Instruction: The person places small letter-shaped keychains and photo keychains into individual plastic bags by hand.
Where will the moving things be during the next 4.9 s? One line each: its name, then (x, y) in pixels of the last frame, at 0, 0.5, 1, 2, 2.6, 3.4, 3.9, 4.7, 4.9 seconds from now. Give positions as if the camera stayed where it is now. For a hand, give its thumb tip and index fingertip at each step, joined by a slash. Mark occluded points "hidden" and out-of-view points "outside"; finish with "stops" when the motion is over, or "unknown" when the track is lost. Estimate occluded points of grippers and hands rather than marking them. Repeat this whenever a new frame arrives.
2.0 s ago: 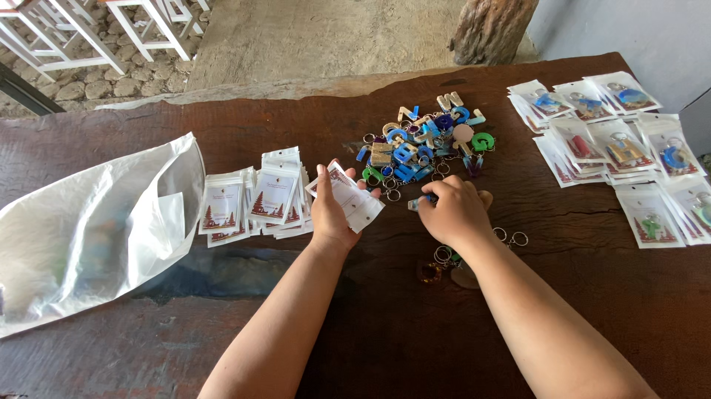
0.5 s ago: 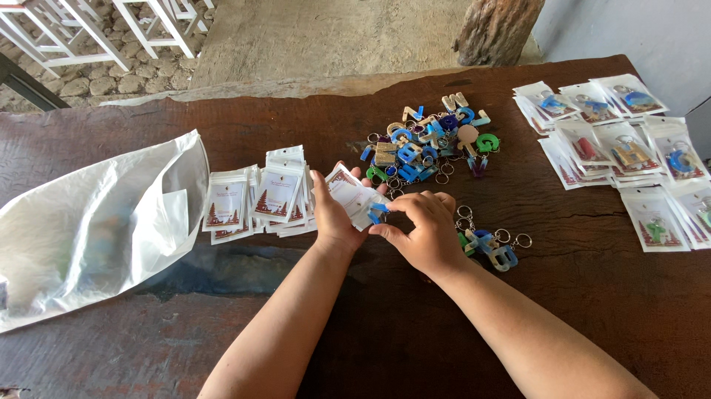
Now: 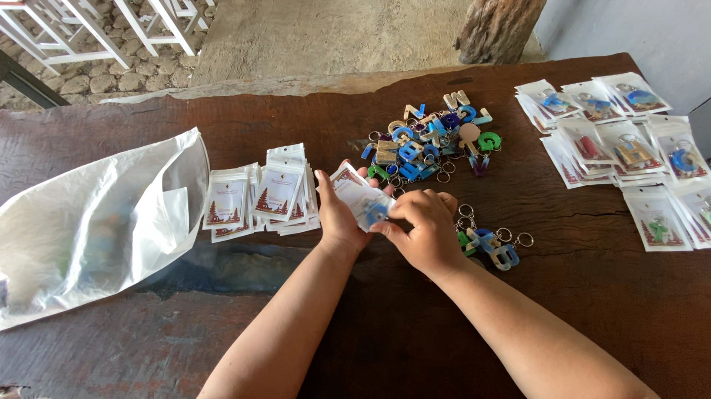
small printed plastic bag: (359, 196) (352, 194) (371, 198) (360, 184) (403, 177) (399, 212) (393, 210) (401, 211) (405, 209)
blue letter keychain: (374, 211) (357, 202) (368, 196) (354, 181) (397, 181) (400, 220) (392, 220) (399, 220) (403, 219)
left hand: (317, 172)/(349, 161) (309, 174)/(344, 160) (363, 176)/(383, 171) (344, 171)/(359, 167) (391, 188)/(384, 181) (406, 200)/(401, 197) (405, 196)/(399, 200) stops
right hand: (373, 225)/(392, 216) (364, 252)/(367, 204) (360, 263)/(376, 191) (374, 226)/(385, 197) (432, 178)/(432, 181) (411, 193)/(411, 196) stops

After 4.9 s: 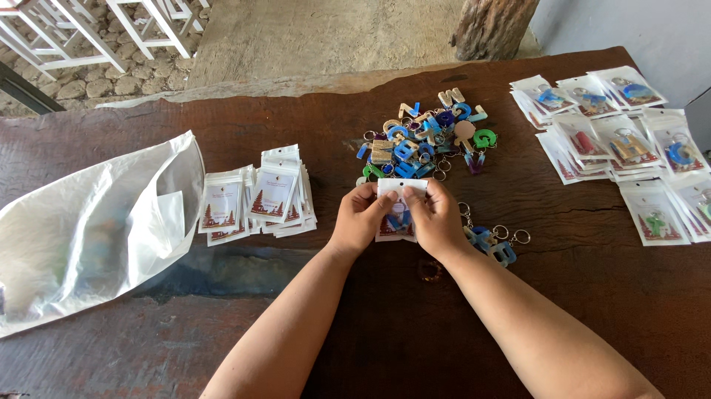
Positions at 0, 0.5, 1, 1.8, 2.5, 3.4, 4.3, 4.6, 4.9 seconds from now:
small printed plastic bag: (400, 208) (401, 209) (394, 210) (397, 210) (402, 202) (374, 187) (400, 202) (399, 197) (390, 185)
blue letter keychain: (398, 218) (399, 218) (390, 220) (397, 220) (401, 210) (378, 199) (397, 213) (398, 207) (395, 197)
left hand: (398, 193)/(393, 198) (393, 191)/(387, 199) (388, 190)/(382, 200) (399, 190)/(390, 203) (396, 190)/(396, 200) (349, 171)/(370, 193) (376, 188)/(384, 213) (378, 183)/(386, 210) (373, 177)/(382, 203)
right hand: (403, 191)/(403, 196) (399, 191)/(402, 201) (400, 190)/(401, 202) (404, 193)/(409, 207) (419, 179)/(409, 191) (398, 200)/(397, 223) (424, 178)/(418, 195) (415, 184)/(425, 179) (378, 220)/(407, 197)

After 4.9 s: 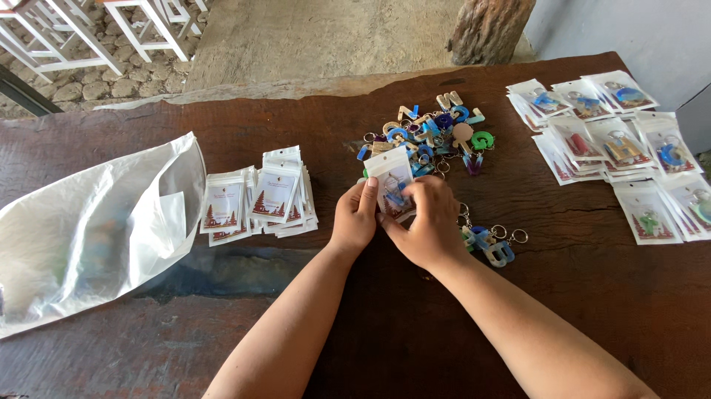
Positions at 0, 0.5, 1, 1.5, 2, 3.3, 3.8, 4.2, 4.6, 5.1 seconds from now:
small printed plastic bag: (392, 183) (415, 171) (600, 171) (667, 209) (647, 208) stops
blue letter keychain: (397, 195) (422, 185) (604, 190) (668, 222) (651, 214) stops
small printed plastic bag: (274, 192) (274, 192) (274, 192) (274, 192) (274, 192) (286, 174) (371, 168) (392, 167) (406, 177) (401, 179)
left hand: (374, 177)/(383, 202) (374, 193)/(398, 188) (396, 202)/(415, 200) (402, 207)/(419, 208) (414, 215)/(421, 210) (293, 173)/(293, 175) (379, 189)/(384, 191) (384, 205)/(390, 182) (390, 193)/(398, 182) (386, 191)/(388, 190)
right hand: (378, 219)/(407, 196) (405, 202)/(428, 184) (569, 198)/(600, 183) (634, 226)/(658, 217) (611, 216)/(635, 202) (380, 198)/(384, 198) (392, 184)/(399, 206) (395, 183)/(401, 199) (387, 184)/(395, 201) (383, 186)/(392, 204)

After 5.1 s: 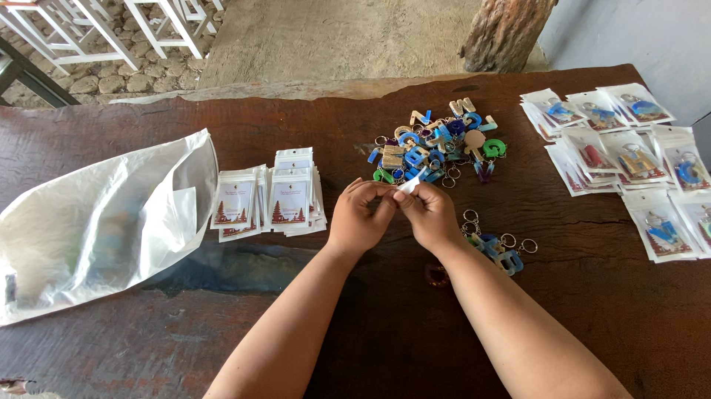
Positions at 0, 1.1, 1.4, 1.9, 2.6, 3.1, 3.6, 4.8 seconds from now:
small printed plastic bag: (410, 184) (392, 162) (392, 161) (361, 188) (359, 190) stops
purple letter keychain: (484, 171) (484, 171) (484, 171) (484, 171) (484, 171) (484, 171) (484, 171) (461, 183)
left hand: (395, 195)/(396, 194) (400, 198)/(398, 196) (380, 187)/(344, 155) (318, 171)/(361, 154) (335, 171)/(363, 161) (313, 169)/(353, 159) (333, 167)/(370, 163) (323, 165)/(362, 163)
right hand: (392, 190)/(400, 209) (404, 195)/(402, 191) (407, 189)/(404, 183) (375, 203)/(376, 205) (373, 204)/(381, 202) (353, 244)/(355, 192) (352, 251)/(357, 193) (468, 180)/(466, 171)

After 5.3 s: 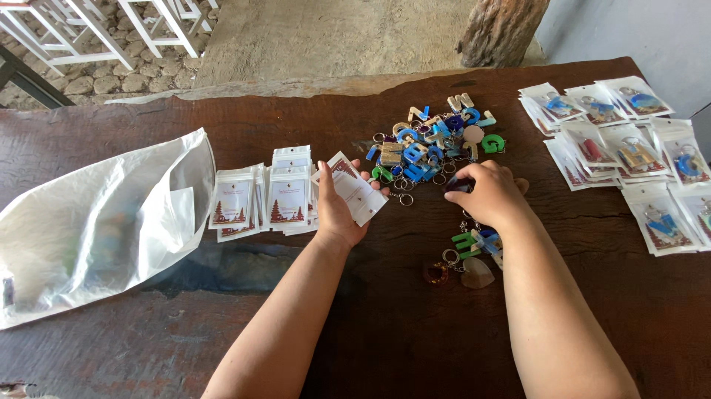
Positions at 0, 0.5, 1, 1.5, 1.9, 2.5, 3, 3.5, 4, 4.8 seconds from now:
purple letter keychain: (458, 187) (444, 192) (437, 196) (373, 210) (363, 201) (348, 193) (344, 193) (351, 184) stops
left hand: (319, 163)/(359, 159) (317, 162)/(359, 159) (316, 162)/(358, 159) (303, 166)/(346, 156) (306, 166)/(349, 157) (300, 169)/(342, 158) (301, 169)/(345, 158) (335, 167)/(367, 162) (323, 169)/(355, 160) (330, 167)/(366, 167)
right hand: (451, 192)/(459, 178) (445, 200)/(440, 183) (436, 205)/(437, 191) (372, 223)/(380, 202) (362, 223)/(381, 194) (357, 242)/(357, 194) (356, 243)/(358, 203) (355, 246)/(358, 188) (369, 213)/(370, 209) (356, 247)/(361, 200)

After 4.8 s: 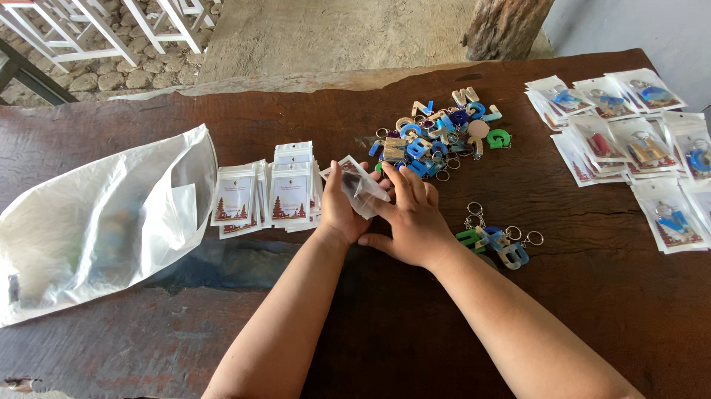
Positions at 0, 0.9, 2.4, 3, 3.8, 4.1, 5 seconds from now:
small printed plastic bag: (357, 185) (361, 186) (394, 197) (395, 209) (395, 202) stops
purple letter keychain: (350, 181) (354, 180) (395, 205) (396, 219) (395, 211) stops
left hand: (332, 164)/(368, 163) (359, 169)/(377, 160) (392, 183)/(388, 181) (403, 189)/(398, 188) (398, 187)/(391, 194) (391, 182)/(382, 193) (391, 182)/(385, 191)
right hand: (357, 245)/(363, 197) (359, 243)/(365, 190) (407, 182)/(411, 178) (405, 182)/(405, 190) (405, 182)/(407, 192) (403, 185)/(406, 190) (398, 185)/(399, 186)

